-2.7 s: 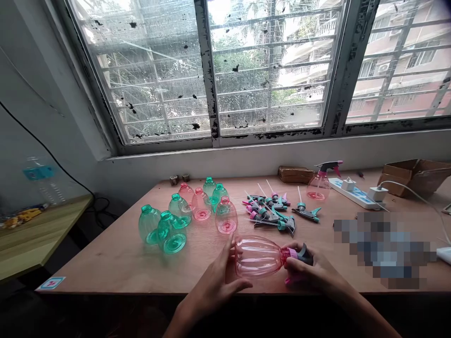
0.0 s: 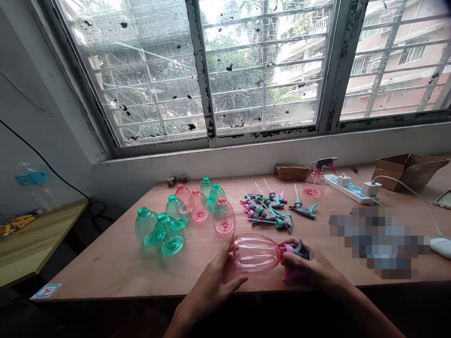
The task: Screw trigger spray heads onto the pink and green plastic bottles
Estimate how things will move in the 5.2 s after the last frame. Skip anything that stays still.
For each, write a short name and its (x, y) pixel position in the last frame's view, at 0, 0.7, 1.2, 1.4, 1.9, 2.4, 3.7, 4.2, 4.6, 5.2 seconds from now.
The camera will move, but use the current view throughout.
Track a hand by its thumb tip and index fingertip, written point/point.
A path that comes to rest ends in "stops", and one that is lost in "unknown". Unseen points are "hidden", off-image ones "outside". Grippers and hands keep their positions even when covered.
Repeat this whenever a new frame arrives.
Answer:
left hand: (245, 282)/(233, 234) (246, 279)/(234, 234) (246, 278)/(237, 236) (245, 279)/(233, 234) (244, 273)/(235, 234) (241, 272)/(236, 237) (243, 276)/(234, 238) (246, 278)/(236, 246) (245, 274)/(238, 244) (243, 274)/(237, 241)

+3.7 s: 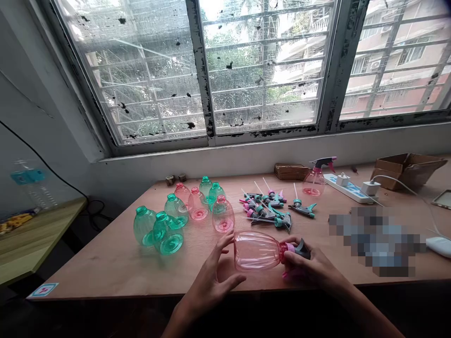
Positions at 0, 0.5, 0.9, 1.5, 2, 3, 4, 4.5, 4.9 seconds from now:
left hand: (242, 276)/(234, 237) (245, 277)/(236, 245) (244, 274)/(237, 243) (242, 273)/(236, 240) (240, 263)/(238, 241) (242, 273)/(234, 235) (245, 283)/(235, 235) stops

